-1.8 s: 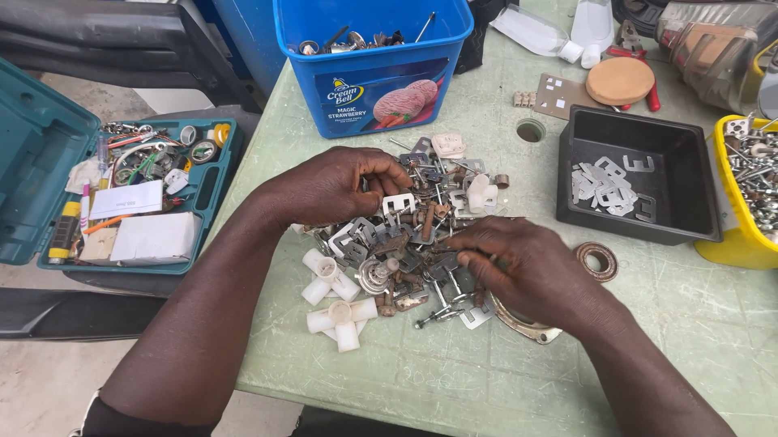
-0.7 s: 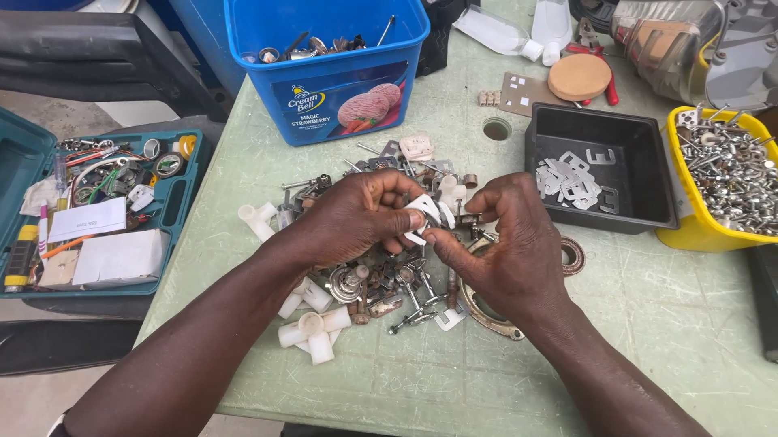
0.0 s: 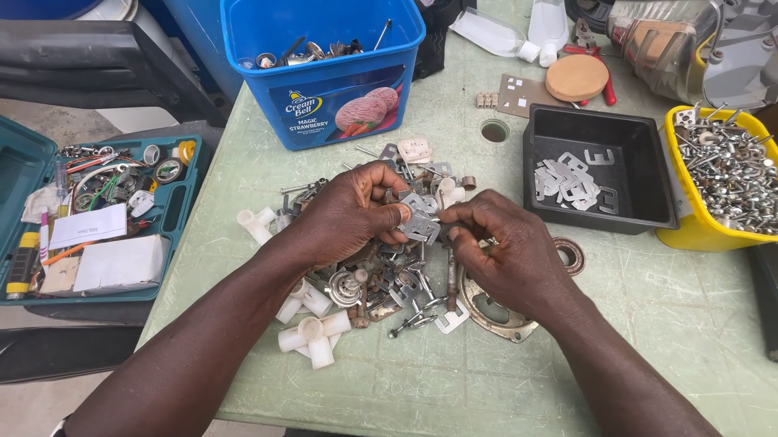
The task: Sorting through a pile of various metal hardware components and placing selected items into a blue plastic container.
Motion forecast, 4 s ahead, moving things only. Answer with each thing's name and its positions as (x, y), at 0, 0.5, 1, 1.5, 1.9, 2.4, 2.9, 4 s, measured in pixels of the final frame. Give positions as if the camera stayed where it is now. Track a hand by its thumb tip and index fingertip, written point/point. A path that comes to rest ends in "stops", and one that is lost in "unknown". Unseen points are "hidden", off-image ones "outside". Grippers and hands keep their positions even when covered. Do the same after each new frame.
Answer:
bunch of E-shaped metal plates: (419, 218) (424, 231) (420, 240) hidden hidden hidden hidden hidden
steel sleeve anchor bolt: hidden hidden hidden hidden hidden (450, 199) (465, 188) hidden
left hand: (407, 214)/(409, 200) (415, 220)/(424, 203) (421, 237)/(426, 220) (412, 191)/(426, 196) outside (383, 103)/(401, 91) (485, 219)/(505, 148) (383, 231)/(386, 209)
right hand: (459, 227)/(441, 218) (452, 220)/(451, 213) (469, 203)/(471, 198) (471, 208)/(480, 182) (472, 225)/(459, 204) (483, 216)/(472, 205) (483, 202)/(474, 193) (460, 236)/(448, 221)

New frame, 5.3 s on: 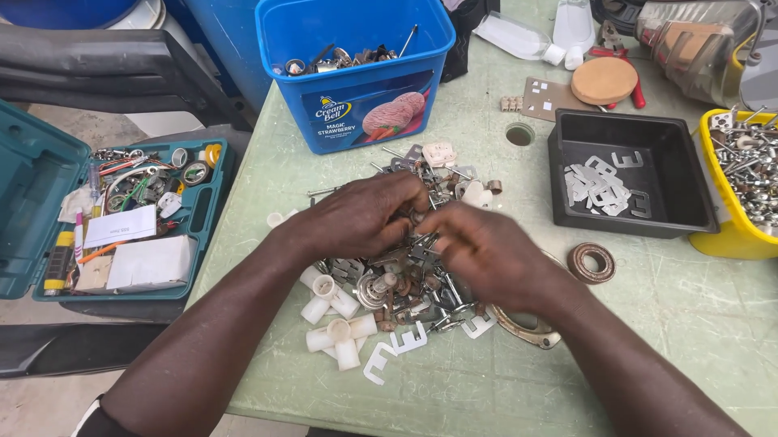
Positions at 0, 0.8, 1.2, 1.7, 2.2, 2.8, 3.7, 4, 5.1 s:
steel sleeve anchor bolt: hidden hidden hidden hidden hidden hidden (399, 221) (399, 221) (393, 194)
long rusty anchor bolt: (483, 285) (483, 285) (483, 285) (483, 285) (483, 285) (483, 285) (483, 285) (483, 285) (522, 241)
round tarnished metal fitting: hidden (446, 231) (452, 223) (467, 208) (470, 198) outside hidden hidden hidden
left hand: (410, 221)/(424, 211) (408, 208)/(430, 188) (423, 214)/(426, 195) (406, 207)/(440, 206) (437, 253)/(444, 246) (420, 257)/(426, 255) (360, 47)/(372, 48) (371, 44)/outside (383, 203)/(409, 172)
right hand: (446, 255)/(427, 237) (456, 206)/(448, 220) (464, 199)/(457, 205) (482, 181)/(472, 186) (486, 176)/(475, 181) outside (506, 180)/(498, 177) (513, 218)/(497, 207) (535, 206)/(507, 188)

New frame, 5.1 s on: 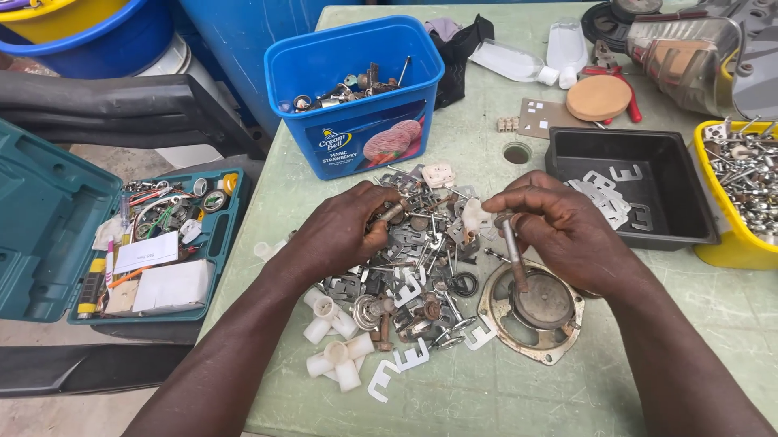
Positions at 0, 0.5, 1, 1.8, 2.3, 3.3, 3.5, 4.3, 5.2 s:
steel sleeve anchor bolt: (388, 215) (396, 261) (402, 266) (413, 222) outside (351, 96) stops
long rusty anchor bolt: (515, 255) (468, 256) (466, 225) (440, 231) outside hidden hidden hidden hidden
small dark metal fitting: hidden hidden hidden hidden hidden hidden hidden (316, 195) (320, 62)
left hand: (379, 223)/(403, 194) (355, 193)/(381, 170) (388, 256)/(413, 241) (417, 235)/(425, 209) outside (377, 238)/(391, 229) (381, 230)/(392, 210) (332, 203)/(342, 194) (326, 80)/(325, 56)
right hand: (523, 221)/(496, 205) (488, 240)/(472, 225) (471, 226)/(472, 211) (442, 261)/(447, 203) (456, 240)/(453, 233) (459, 229)/(453, 225) (462, 228)/(456, 224) (461, 231)/(455, 227) (454, 239)/(451, 239)

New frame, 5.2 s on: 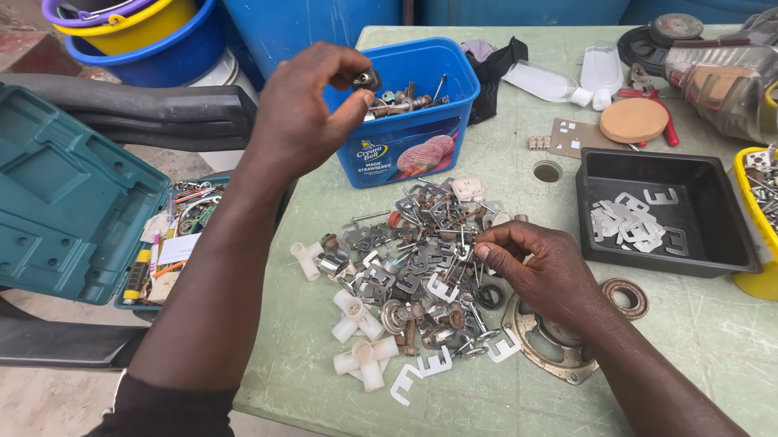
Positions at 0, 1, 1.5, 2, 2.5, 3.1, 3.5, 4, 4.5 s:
thin steel nail: (463, 240) (462, 241) (460, 253) stops
shiny metal cylinder: (332, 263) (357, 259) (355, 270) (353, 282) (346, 288) (360, 263) (369, 248) (381, 228) hidden
white three-way plastic connector: (306, 257) hidden hidden (355, 260) (360, 251) stops
left hand: (370, 96)/(370, 75) (374, 261)/(379, 245) (369, 245)/(389, 243) (319, 285)/(350, 256) (351, 297)/(355, 288) (379, 271)/(384, 257) (387, 260)/(386, 258) (405, 227)/(397, 209) (418, 62)/(400, 65)
right hand: (480, 250)/(477, 250) (473, 250)/(468, 241) (471, 254)/(468, 246) (471, 258)/(468, 249) (472, 260)/(467, 252) stops

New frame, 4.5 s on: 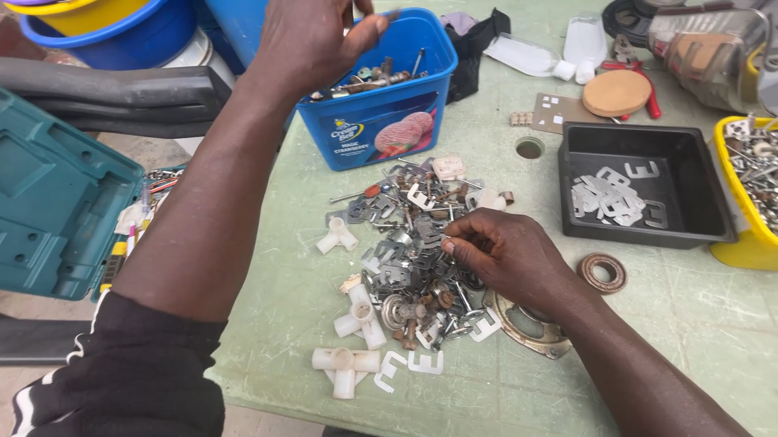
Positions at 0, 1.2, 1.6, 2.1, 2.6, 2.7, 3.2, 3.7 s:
small rusty metal sleeve: (506, 198) (506, 198) (506, 198) hidden hidden hidden hidden (461, 160)
left hand: (386, 32)/(368, 36) (405, 193)/(410, 188) (415, 199)/(426, 202) (438, 206)/(444, 205) (359, 161)/(374, 160) (354, 160)/(368, 161) (369, 171)/(386, 165) (407, 186)/(404, 193)
right hand: (448, 245)/(448, 242) (490, 237)/(476, 223) (482, 231)/(474, 223) (474, 222)/(472, 219) (467, 190)/(456, 182) (462, 189)/(452, 187) (450, 195)/(450, 191) (464, 166)/(449, 153)

